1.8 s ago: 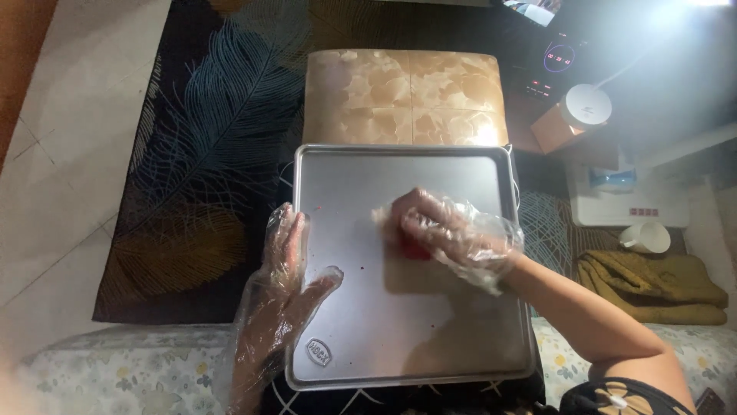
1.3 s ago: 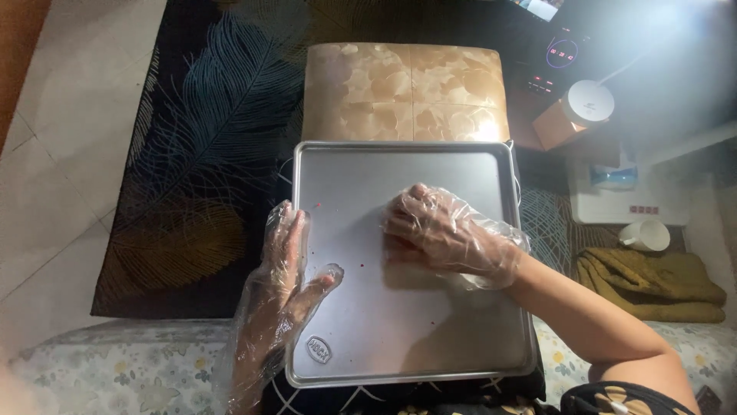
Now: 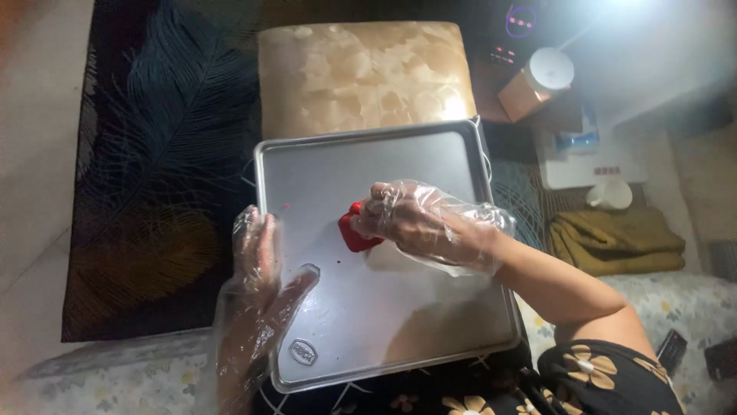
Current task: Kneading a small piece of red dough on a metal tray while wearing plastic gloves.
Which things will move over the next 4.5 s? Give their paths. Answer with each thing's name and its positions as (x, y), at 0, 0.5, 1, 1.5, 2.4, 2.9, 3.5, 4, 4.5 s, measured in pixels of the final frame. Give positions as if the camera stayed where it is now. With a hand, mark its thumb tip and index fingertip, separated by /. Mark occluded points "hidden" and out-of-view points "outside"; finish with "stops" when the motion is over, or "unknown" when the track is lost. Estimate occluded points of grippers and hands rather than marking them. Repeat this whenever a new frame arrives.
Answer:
small piece of red dough: (360, 228) (358, 238) (363, 236) (367, 233) (363, 240) (360, 244) (364, 231) (362, 235) (366, 239)
right hand: (387, 206)/(370, 217) (341, 273)/(323, 229) (355, 219)/(348, 226) (355, 243)/(340, 228) (368, 214)/(356, 219) (368, 238)/(342, 221) (369, 228)/(339, 228) (360, 237)/(354, 217) (346, 230)/(345, 233)

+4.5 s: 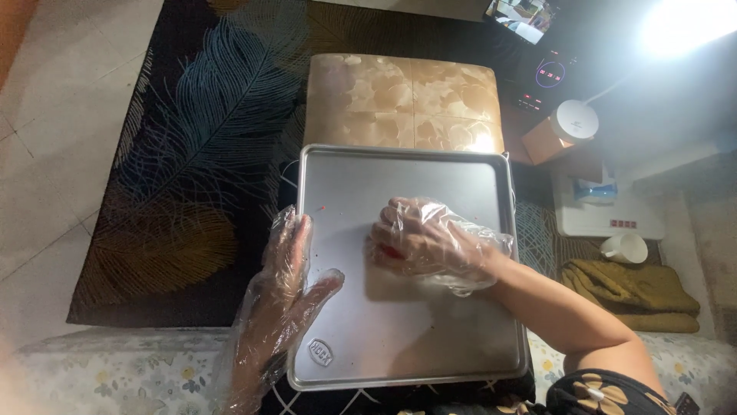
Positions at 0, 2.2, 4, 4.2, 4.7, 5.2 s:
small piece of red dough: (393, 248) (395, 258) (374, 245) (384, 231) (378, 236) (384, 239)
right hand: (375, 237)/(374, 240) (376, 257)/(368, 246) (360, 247)/(356, 242) (361, 245)/(371, 245) (370, 236)/(362, 222) (500, 206)/(498, 194)

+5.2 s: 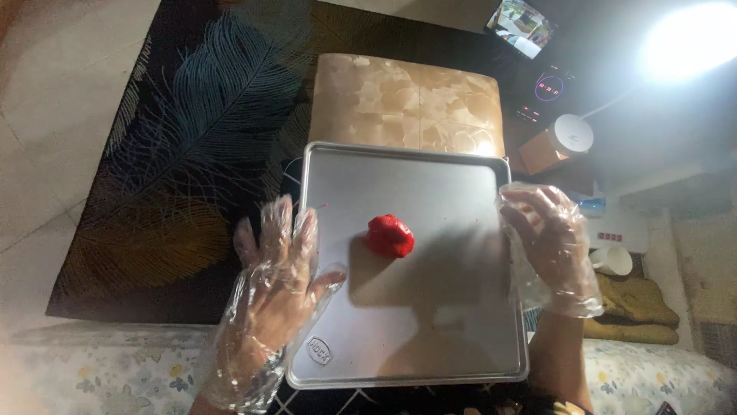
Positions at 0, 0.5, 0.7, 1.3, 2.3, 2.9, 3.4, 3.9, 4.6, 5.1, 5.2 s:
small piece of red dough: (390, 236) (386, 224) (391, 226) (404, 231) hidden (406, 254) (408, 256) (384, 253) stops
left hand: (345, 275)/(314, 210) (409, 291)/(422, 251) (414, 245)/(412, 232) (414, 233)/(390, 232) (426, 255)/(399, 238) (397, 252)/(417, 243) (408, 268)/(402, 255) (392, 276)/(378, 243) (386, 272)/(370, 242) (369, 278)/(368, 193) (371, 276)/(373, 191)
right hand: (504, 209)/(503, 197) (493, 219)/(503, 190) (494, 216)/(497, 192) (496, 215)/(492, 193) (498, 211)/(494, 195) (497, 220)/(496, 196) (496, 215)/(500, 188) (383, 266)/(375, 229) (382, 268)/(373, 228) (376, 264)/(373, 251) (376, 266)/(374, 255)

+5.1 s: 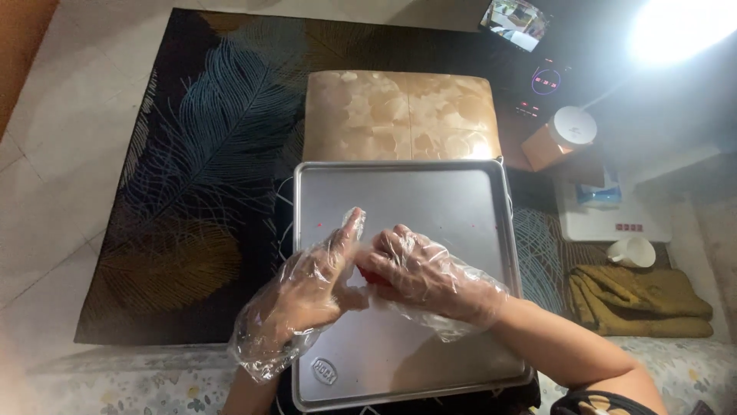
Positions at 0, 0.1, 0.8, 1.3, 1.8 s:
left hand: (363, 299)/(357, 213) (365, 297)/(361, 211) (374, 299)/(363, 214) (377, 308)/(367, 211) (363, 282)/(364, 210)

